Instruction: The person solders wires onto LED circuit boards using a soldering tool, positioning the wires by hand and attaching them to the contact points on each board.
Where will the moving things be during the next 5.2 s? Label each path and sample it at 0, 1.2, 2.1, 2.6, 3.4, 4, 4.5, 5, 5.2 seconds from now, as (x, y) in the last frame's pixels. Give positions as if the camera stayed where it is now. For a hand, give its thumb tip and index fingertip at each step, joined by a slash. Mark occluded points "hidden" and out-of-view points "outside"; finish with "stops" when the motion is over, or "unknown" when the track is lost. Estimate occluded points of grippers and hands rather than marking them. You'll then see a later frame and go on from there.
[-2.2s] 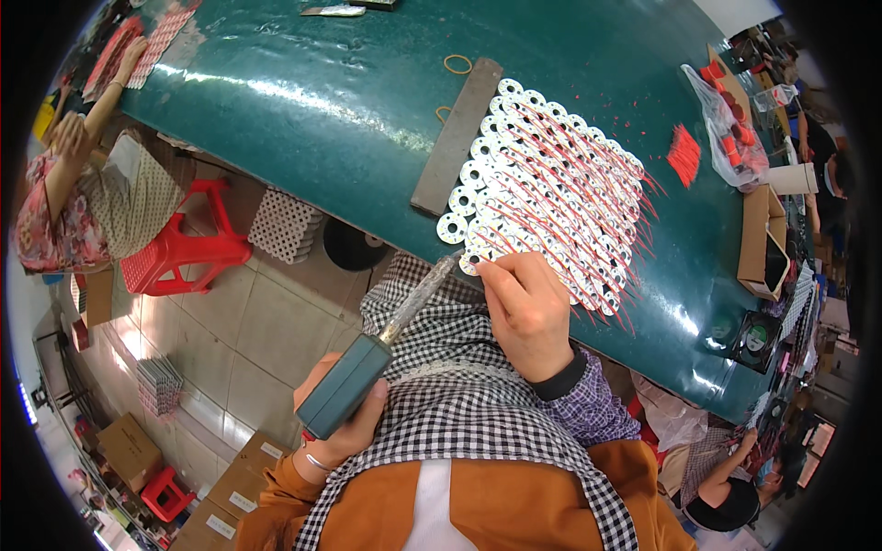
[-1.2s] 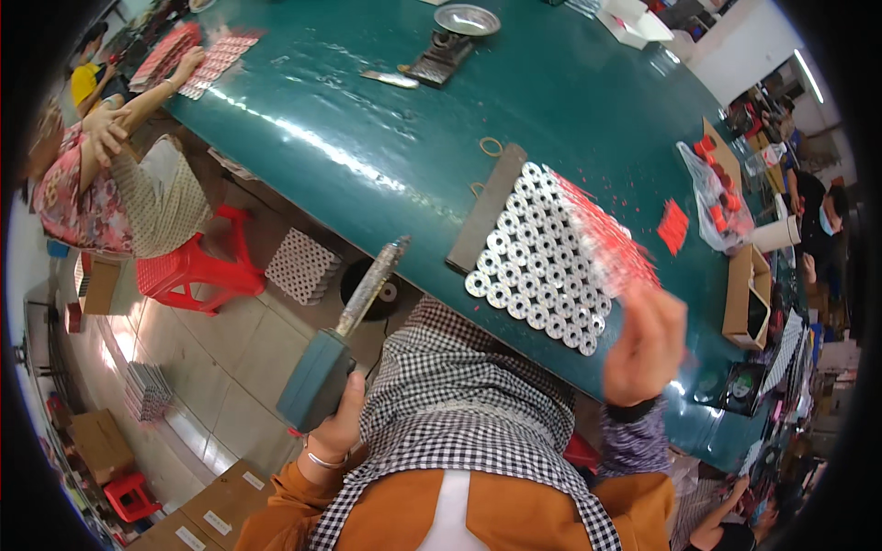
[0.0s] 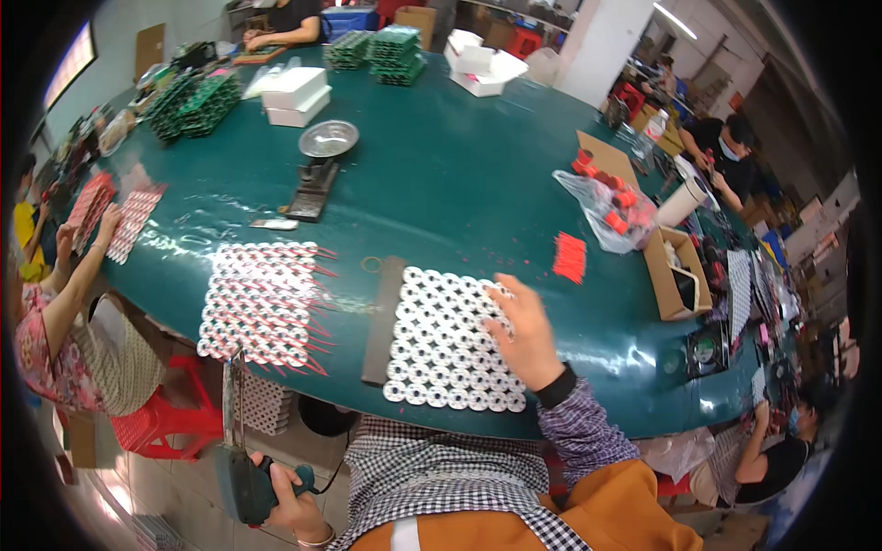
dark green soldering gun: (244, 468) (356, 421) (381, 415) (431, 456) (454, 459) (447, 464) (419, 460) (436, 465) (442, 465)
small bunch of red wires: hidden (567, 253) (549, 296) (518, 400) (520, 405) (520, 406) (550, 408) (511, 409) (511, 409)
left hand: (271, 467)/(251, 455) (382, 442)/(366, 419) (409, 445)/(383, 413) (442, 479)/(433, 460) (456, 477)/(449, 464) (453, 478)/(447, 469) (429, 483)/(422, 466) (441, 483)/(435, 465) (445, 480)/(439, 467)
right hand: (488, 322)/(491, 291) (571, 266)/(566, 259) (559, 305)/(556, 297) (528, 409)/(526, 397) (533, 415)/(530, 401) (534, 416)/(530, 402) (562, 417)/(560, 404) (524, 417)/(521, 405) (525, 417)/(521, 405)

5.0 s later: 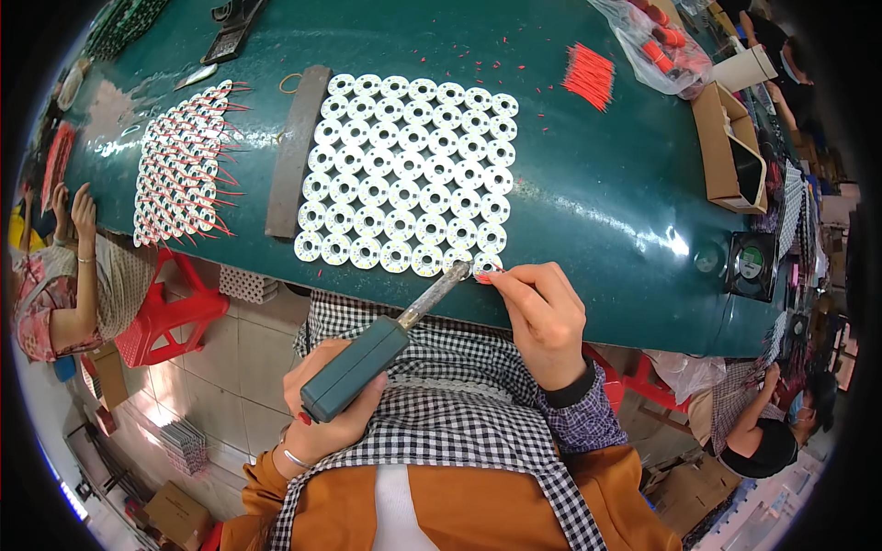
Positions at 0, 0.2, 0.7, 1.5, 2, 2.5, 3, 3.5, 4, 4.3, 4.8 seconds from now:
dark green soldering gun: (372, 353) (379, 354) (383, 349) (362, 345) (376, 335) (386, 331) (373, 336) (385, 326) (396, 321) (379, 329) (365, 320)
small bunch of red wires: (487, 278) (486, 278) (486, 278) (504, 258) (491, 250) (491, 250) (491, 251) (505, 246) (505, 246) (505, 246) (506, 222)
left hand: (379, 378)/(368, 354) (383, 376)/(373, 357) (387, 375)/(376, 361) (370, 375)/(361, 350) (383, 355)/(375, 334) (389, 353)/(384, 339) (383, 353)/(378, 338) (391, 348)/(385, 328) (397, 345)/(389, 328) (392, 345)/(386, 327) (378, 343)/(369, 319)
right hand: (506, 292)/(501, 274) (507, 292)/(499, 275) (508, 292)/(499, 274) (523, 272)/(519, 254) (513, 266)/(507, 247) unknown

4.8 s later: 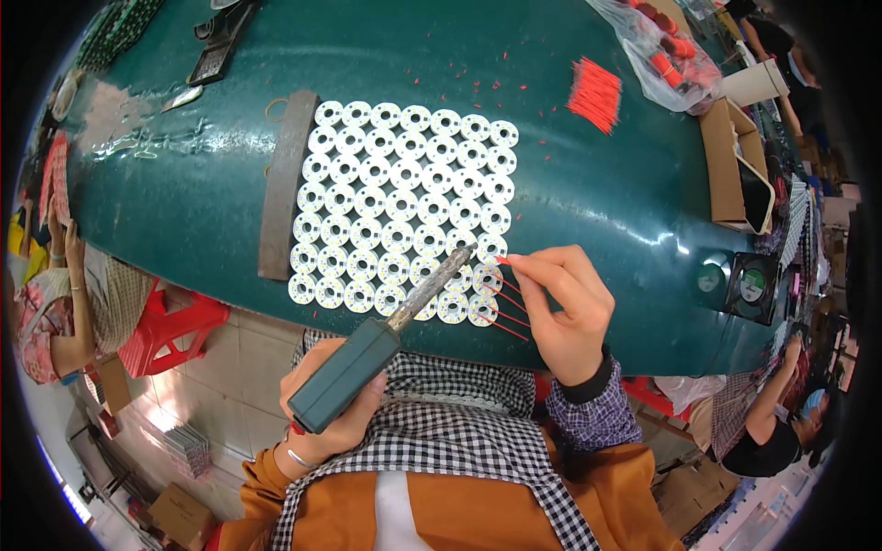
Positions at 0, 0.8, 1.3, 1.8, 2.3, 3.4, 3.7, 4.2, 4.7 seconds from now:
dark green soldering gun: (362, 357) (385, 342) (358, 362) (373, 342) (392, 334) (399, 334) (376, 340) (361, 316) (336, 295)
small bunch of red wires: (504, 260) (492, 259) (493, 259) (507, 249) (505, 250) (506, 251) (507, 251) (519, 260) (539, 274)
left hand: (376, 378)/(366, 356) (393, 365)/(384, 352) (375, 379)/(368, 360) (384, 366)/(376, 343) (398, 357)/(393, 337) (401, 356)/(396, 345) (386, 362)/(383, 343) (376, 347)/(365, 320) (358, 333)/(341, 302)
right hand: (523, 272)/(520, 261) (512, 273)/(501, 256) (511, 273)/(502, 256) (524, 264)/(523, 252) (521, 264)/(521, 253) (520, 265)/(519, 253) (521, 265)/(520, 254) (537, 271)/(532, 260) (558, 284)/(554, 271)

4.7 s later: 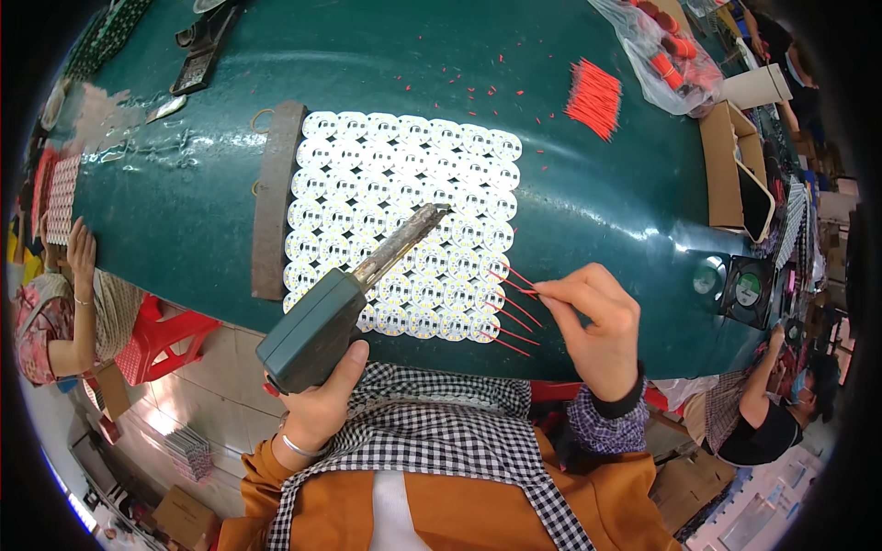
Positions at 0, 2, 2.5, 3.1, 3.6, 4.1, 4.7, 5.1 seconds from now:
dark green soldering gun: (331, 311) (373, 334) (365, 321) (391, 313) (399, 315) (375, 319) (371, 298) (388, 293)
small bunch of red wires: (533, 288) (509, 250) (546, 261) (510, 236) (508, 237) (510, 236) (506, 212) (500, 215)
left hand: (354, 348)/(336, 318) (383, 362)/(375, 343) (379, 351)/(371, 324) (397, 345)/(390, 325) (404, 344)/(397, 329) (389, 351)/(383, 325) (388, 334)/(376, 305) (399, 327)/(389, 306)
right hand: (553, 297)/(549, 285) (524, 263)/(524, 252) (560, 272)/(561, 259) (524, 249)/(524, 240) (523, 251)/(522, 241) (525, 251)/(525, 240) (521, 220)/(521, 212) (509, 222)/(514, 216)

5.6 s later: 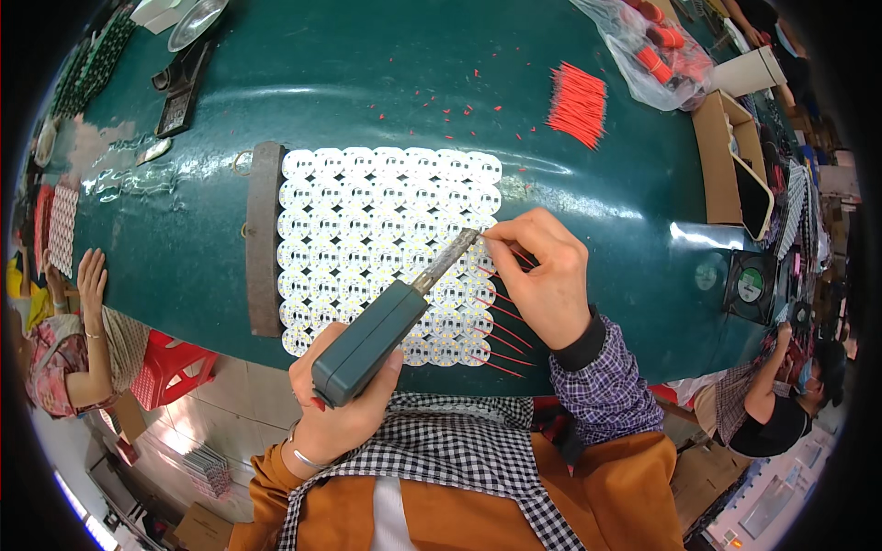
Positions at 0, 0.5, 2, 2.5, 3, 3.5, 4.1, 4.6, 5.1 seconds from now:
dark green soldering gun: (384, 325) (357, 332) (348, 320) (365, 315) (393, 311) (379, 313) (352, 309) (375, 295) (385, 289)
small bunch of red wires: (485, 236) (488, 230) hidden (493, 230) (491, 234) (490, 233) (500, 207) (484, 211) (483, 211)
left hand: (394, 357)/(384, 342) (379, 363)/(363, 337) (374, 358)/(350, 328) (383, 349)/(371, 325) (401, 343)/(390, 328) (396, 349)/(383, 331) (377, 353)/(363, 324) (389, 329)/(377, 308) (395, 326)/(384, 309)
right hand: (496, 242)/(496, 237) (508, 232)/(509, 228) (557, 192)/(556, 191) (511, 242)/(503, 229) (508, 243)/(502, 230) (507, 245)/(501, 231) (518, 216)/(516, 206) (501, 218)/(496, 207) (502, 223)/(497, 210)

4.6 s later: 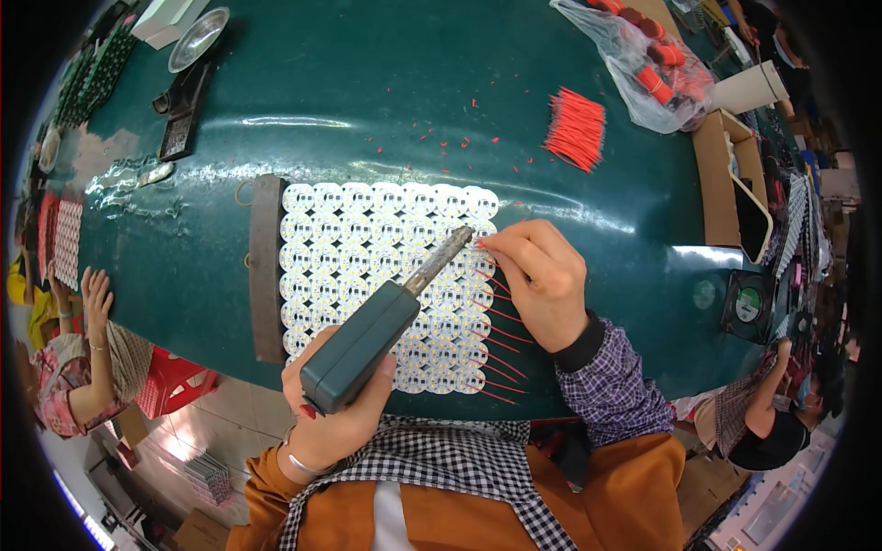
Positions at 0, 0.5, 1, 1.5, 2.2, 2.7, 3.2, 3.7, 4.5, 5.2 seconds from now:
dark green soldering gun: (375, 328) (385, 323) (364, 333) (383, 326) (370, 328) (379, 314) (389, 310) (392, 307) (355, 304) (357, 297)
small bunch of red wires: (481, 244) (480, 244) (481, 246) (481, 245) (482, 245) (492, 235) (491, 236) (492, 237) (504, 227) (501, 237)
left hand: (388, 361)/(376, 340) (394, 357)/(384, 342) (381, 365)/(372, 345) (390, 357)/(381, 341) (387, 363)/(378, 343) (391, 351)/(379, 329) (400, 346)/(388, 325) (402, 344)/(389, 327) (381, 344)/(366, 318) (382, 337)/(365, 310)
right hand: (498, 251)/(493, 241) (499, 255)/(494, 243) (500, 256)/(493, 245) (501, 255)/(494, 244) (501, 258)/(493, 243) (507, 245)/(506, 234) (506, 243)/(503, 233) (506, 247)/(504, 235) (521, 236)/(519, 227) (518, 246)/(516, 235)

